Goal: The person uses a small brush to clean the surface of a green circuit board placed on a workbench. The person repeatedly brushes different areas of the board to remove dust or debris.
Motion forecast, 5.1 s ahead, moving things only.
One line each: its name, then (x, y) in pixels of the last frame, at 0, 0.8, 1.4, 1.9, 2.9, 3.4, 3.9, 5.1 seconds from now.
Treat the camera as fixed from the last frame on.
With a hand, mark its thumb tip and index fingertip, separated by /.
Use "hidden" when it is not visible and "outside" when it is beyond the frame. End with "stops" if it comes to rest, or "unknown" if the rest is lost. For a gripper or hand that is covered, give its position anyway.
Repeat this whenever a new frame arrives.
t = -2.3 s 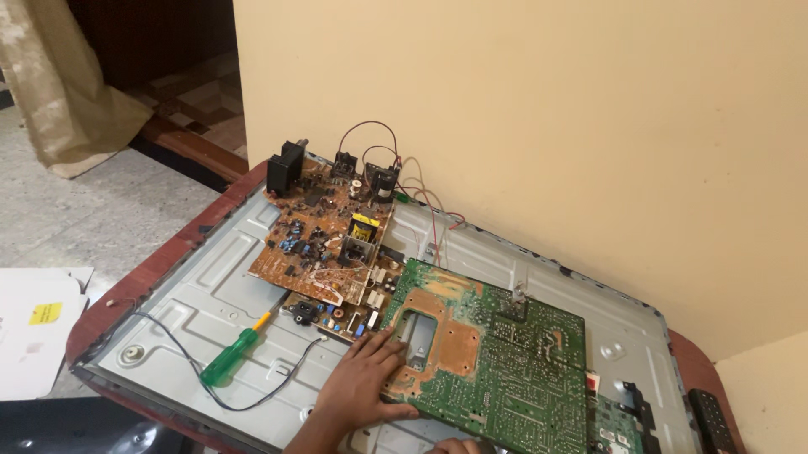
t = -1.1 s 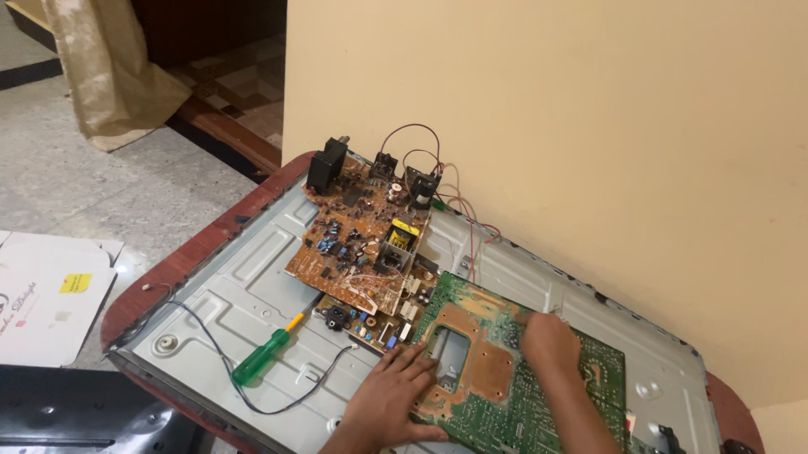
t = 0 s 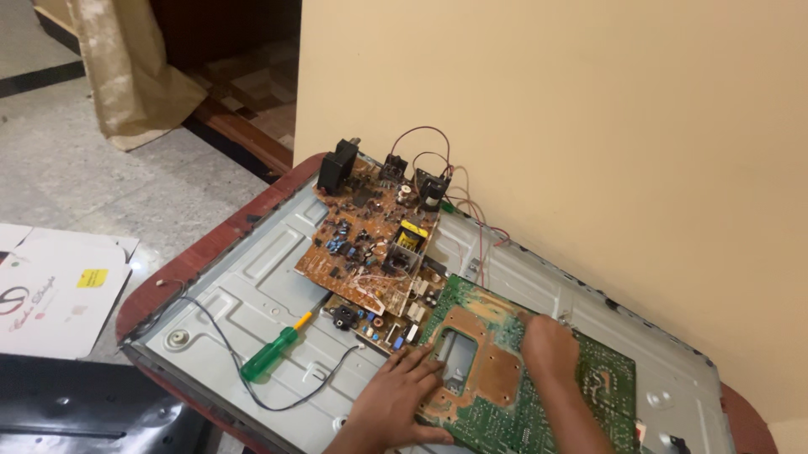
right hand: (536, 328)/(528, 323) (540, 330)/(522, 322) (563, 337)/(566, 320) (587, 342)/(575, 334) (567, 367)/(546, 339) (563, 361)/(540, 339) (559, 358)/(542, 344) (552, 348)/(539, 339)

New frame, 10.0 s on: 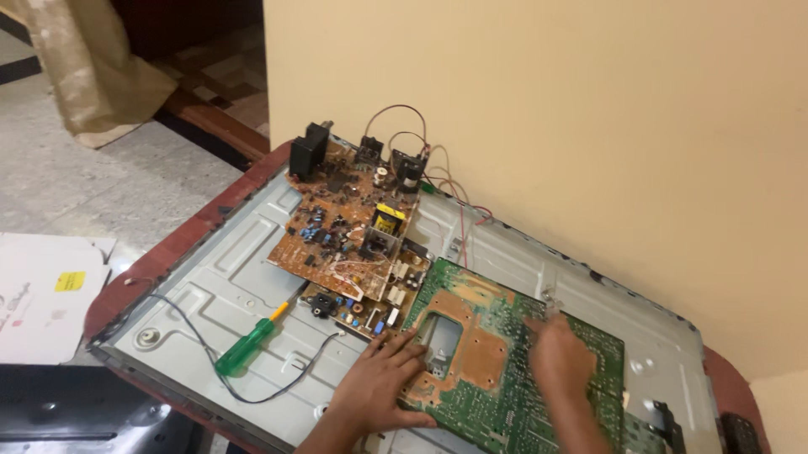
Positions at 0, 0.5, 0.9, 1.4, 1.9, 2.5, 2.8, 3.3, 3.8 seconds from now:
right hand: (542, 334)/(527, 319) (551, 339)/(527, 323) (549, 344)/(532, 331) (546, 335)/(526, 318) (542, 339)/(528, 325) (538, 332)/(528, 320) (542, 334)/(533, 324) (536, 335)/(527, 324) (540, 345)/(528, 335)

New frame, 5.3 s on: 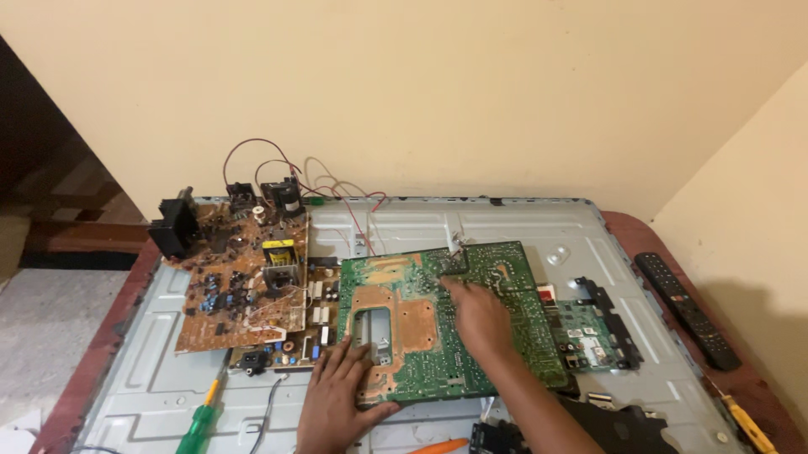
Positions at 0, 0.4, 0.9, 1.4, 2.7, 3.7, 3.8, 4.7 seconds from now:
orange toothbrush: (438, 448) (438, 448) (438, 448) (438, 448) (438, 448) (413, 391) (403, 388) (366, 407)
red and black metal scraper tool: hidden hidden hidden hidden (374, 385) (287, 429) (278, 433) (278, 433)
left hand: (398, 405)/(368, 354) (396, 405)/(369, 360) (396, 404)/(367, 356) (393, 405)/(366, 358) (378, 401)/(381, 388) (302, 420)/(298, 388) (340, 413)/(341, 392) (349, 421)/(344, 398)
right hand: (462, 299)/(446, 283) (444, 322)/(424, 319) (444, 331)/(430, 321) (450, 335)/(427, 323) (444, 409)/(438, 382) (429, 419)/(425, 395) (419, 424)/(419, 396) (469, 379)/(485, 338)

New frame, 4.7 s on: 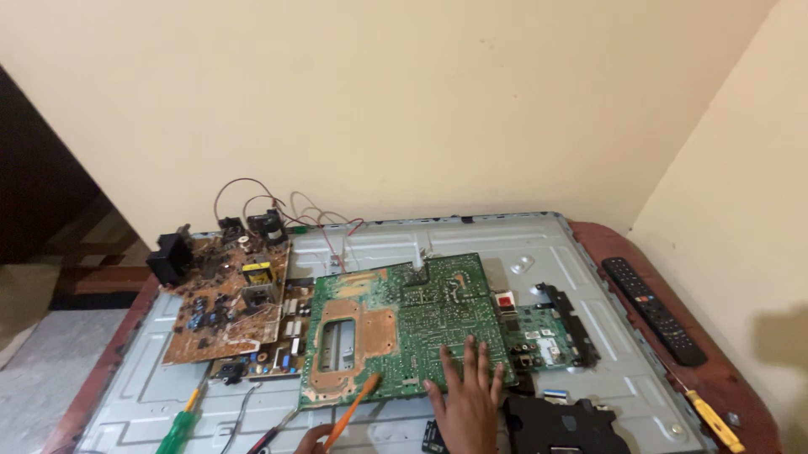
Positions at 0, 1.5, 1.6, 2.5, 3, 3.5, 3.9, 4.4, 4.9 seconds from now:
orange toothbrush: (346, 416) (312, 416) (333, 417) (368, 409) (343, 410) (285, 414) (304, 407) (299, 414) (303, 364)
left hand: (333, 432)/(330, 411) (320, 453)/(330, 403) outside/(350, 404) outside/(362, 408) outside/(340, 406) outside/(277, 413) outside/(296, 406) outside/(290, 407) (300, 408)/(295, 365)

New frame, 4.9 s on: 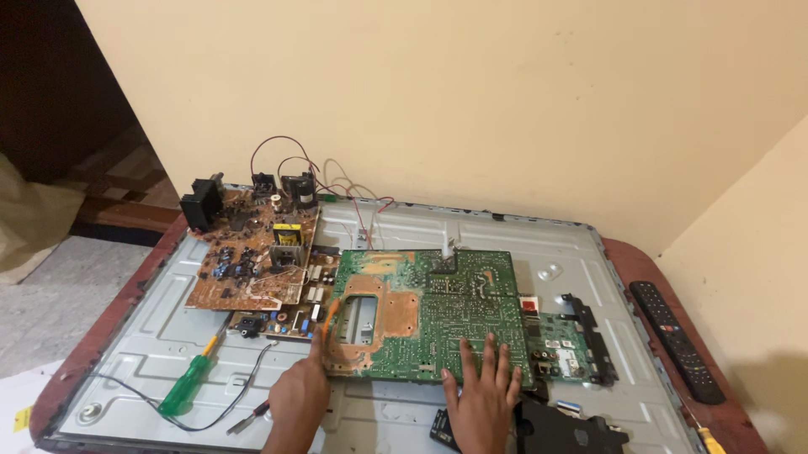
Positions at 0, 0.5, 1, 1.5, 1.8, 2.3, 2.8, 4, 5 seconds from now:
orange toothbrush: (323, 332) (323, 331) (311, 351) (320, 350) (324, 321) (320, 330) (365, 311) (387, 292) (381, 271)
left hand: (314, 374)/(313, 331) (315, 375)/(311, 331) (298, 398)/(300, 351) (313, 393)/(311, 345) (313, 357)/(315, 320) (313, 372)/(309, 329) (363, 349)/(352, 312) (376, 320)/(369, 326) (386, 296)/(372, 281)

